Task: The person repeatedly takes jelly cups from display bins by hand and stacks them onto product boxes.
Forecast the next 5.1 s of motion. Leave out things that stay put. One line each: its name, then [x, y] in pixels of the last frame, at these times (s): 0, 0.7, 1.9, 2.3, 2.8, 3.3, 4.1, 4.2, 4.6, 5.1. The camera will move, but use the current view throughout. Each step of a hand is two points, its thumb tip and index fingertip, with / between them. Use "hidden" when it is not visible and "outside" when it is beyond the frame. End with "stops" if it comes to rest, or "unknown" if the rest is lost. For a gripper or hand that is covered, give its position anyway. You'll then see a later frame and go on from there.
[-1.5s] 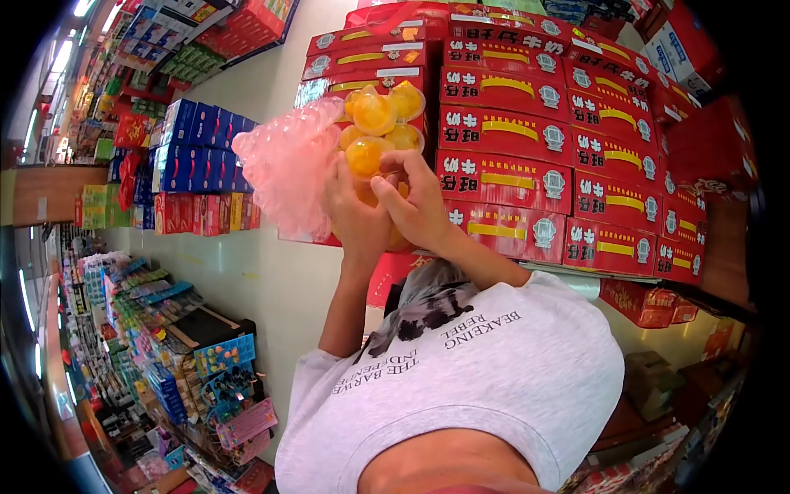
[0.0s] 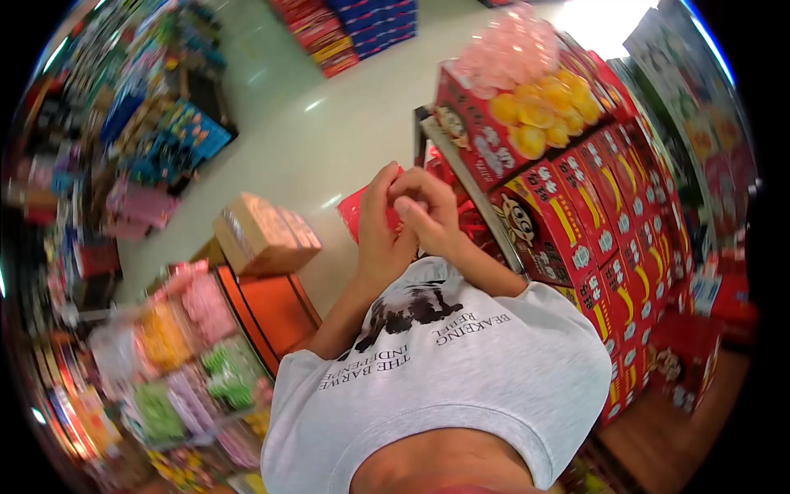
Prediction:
yellow jelly cup: hidden hidden [279, 460] [282, 458] [251, 460] [223, 433] [381, 327] [390, 298] [442, 192] [535, 132]
left hand: [417, 212]/[392, 172] [260, 410]/[241, 405] [274, 458]/[278, 453] [277, 455]/[281, 451] [255, 457]/[255, 457] [262, 442]/[231, 436] [396, 374]/[367, 331] [401, 350]/[373, 302] [435, 265]/[420, 200] [525, 196]/[520, 133]
right hand: [398, 205]/[398, 194] [286, 444]/[246, 425] [283, 467]/[288, 454] [285, 463]/[289, 454] [265, 471]/[255, 458] [264, 461]/[235, 437] [361, 387]/[394, 341] [365, 368]/[396, 314] [391, 274]/[427, 219] [487, 192]/[510, 155]

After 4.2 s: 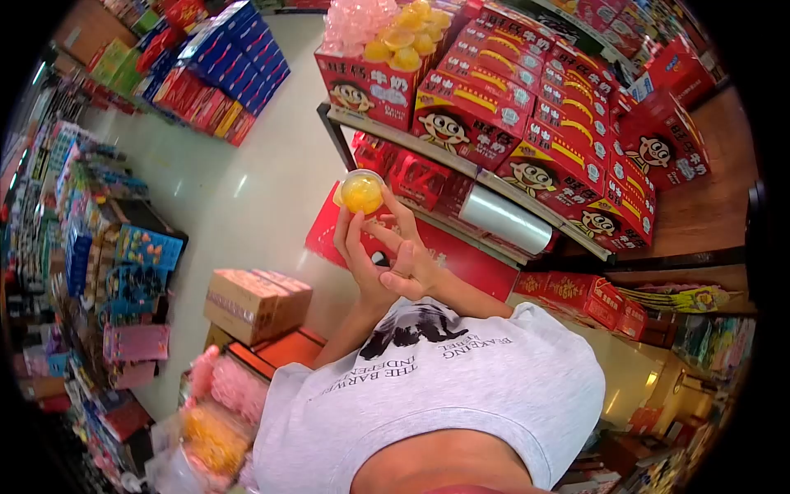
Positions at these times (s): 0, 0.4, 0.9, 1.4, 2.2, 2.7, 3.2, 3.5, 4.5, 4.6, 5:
yellow jelly cup: [362, 193] [353, 102] [394, 42] [402, 31] [390, 31] [381, 36] [399, 25] [395, 28] [379, 40] [379, 38] [375, 43]
left hand: [405, 246]/[353, 213] [382, 154]/[340, 115] [416, 78]/[384, 45] [422, 50]/[397, 25] [421, 46]/[387, 27] [412, 47]/[376, 29] [405, 19]/[400, 6] [408, 27]/[404, 12] [389, 30]/[380, 16] [389, 28]/[380, 14] [387, 33]/[373, 18]
right hand: [384, 279]/[376, 208] [353, 180]/[355, 130] [386, 89]/[389, 65] [397, 58]/[401, 46] [395, 55]/[395, 40] [387, 57]/[389, 42] [422, 20]/[423, 11] [414, 26]/[420, 14] [394, 28]/[396, 15] [394, 28]/[396, 15] [405, 20]/[407, 8]

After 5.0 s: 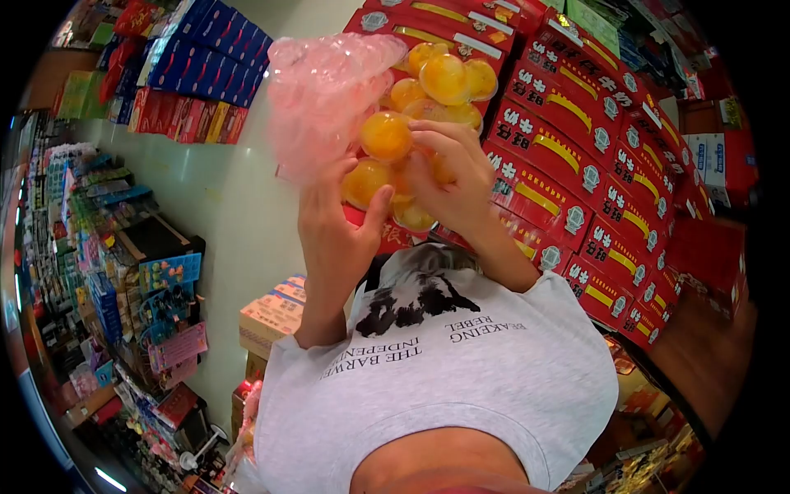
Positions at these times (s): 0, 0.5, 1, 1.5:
left hand: [382, 193]/[353, 162] [346, 340]/[328, 322] [363, 442]/[347, 439] [389, 461]/[387, 458]
right hand: [417, 154]/[420, 133] [340, 350]/[332, 362] [352, 462]/[352, 465] [388, 479]/[388, 478]

